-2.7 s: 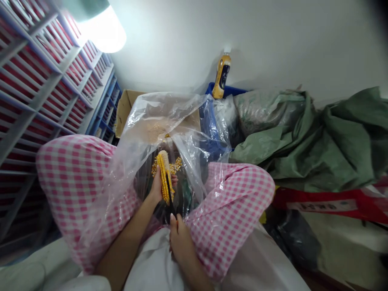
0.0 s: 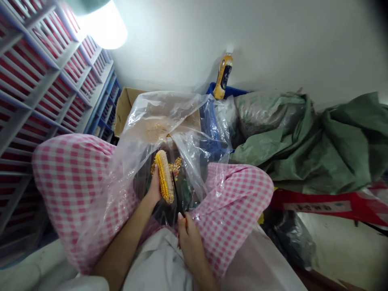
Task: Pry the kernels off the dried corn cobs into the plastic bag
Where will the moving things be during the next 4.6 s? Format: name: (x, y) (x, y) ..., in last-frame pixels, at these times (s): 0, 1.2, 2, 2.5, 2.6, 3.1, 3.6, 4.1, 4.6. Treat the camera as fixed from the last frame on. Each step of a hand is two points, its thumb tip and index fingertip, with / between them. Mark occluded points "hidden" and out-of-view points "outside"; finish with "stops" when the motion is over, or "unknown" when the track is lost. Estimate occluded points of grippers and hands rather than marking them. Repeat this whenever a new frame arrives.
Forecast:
partly shelled dried corn cob: (165, 177) (172, 187) (165, 176) (165, 176) (165, 176) (164, 178) stops
black prying tool with orange handle: (180, 208) (190, 210) (182, 242) (183, 239) (183, 239) (177, 233) (175, 226) (175, 224) (172, 218)
left hand: (157, 166)/(175, 167) (174, 181)/(179, 183) (158, 166)/(171, 169) (158, 166)/(172, 169) (159, 166)/(173, 170) (158, 167)/(171, 173) unknown
right hand: (180, 215)/(175, 223) (193, 218)/(187, 217) (188, 258)/(183, 257) (189, 254)/(183, 254) (187, 253)/(182, 255) (180, 246)/(175, 253) (178, 239)/(172, 243) (177, 235)/(171, 237) (176, 228)/(170, 230)

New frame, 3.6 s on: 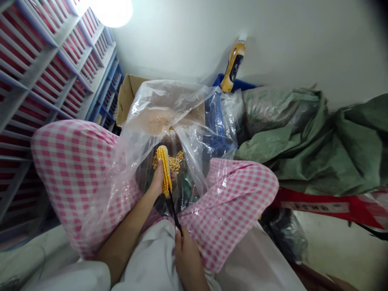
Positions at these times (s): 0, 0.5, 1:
black prying tool with orange handle: (176, 218) (175, 216) (173, 210)
right hand: (179, 230)/(172, 234) (178, 227)/(171, 228) (177, 220)/(170, 222)

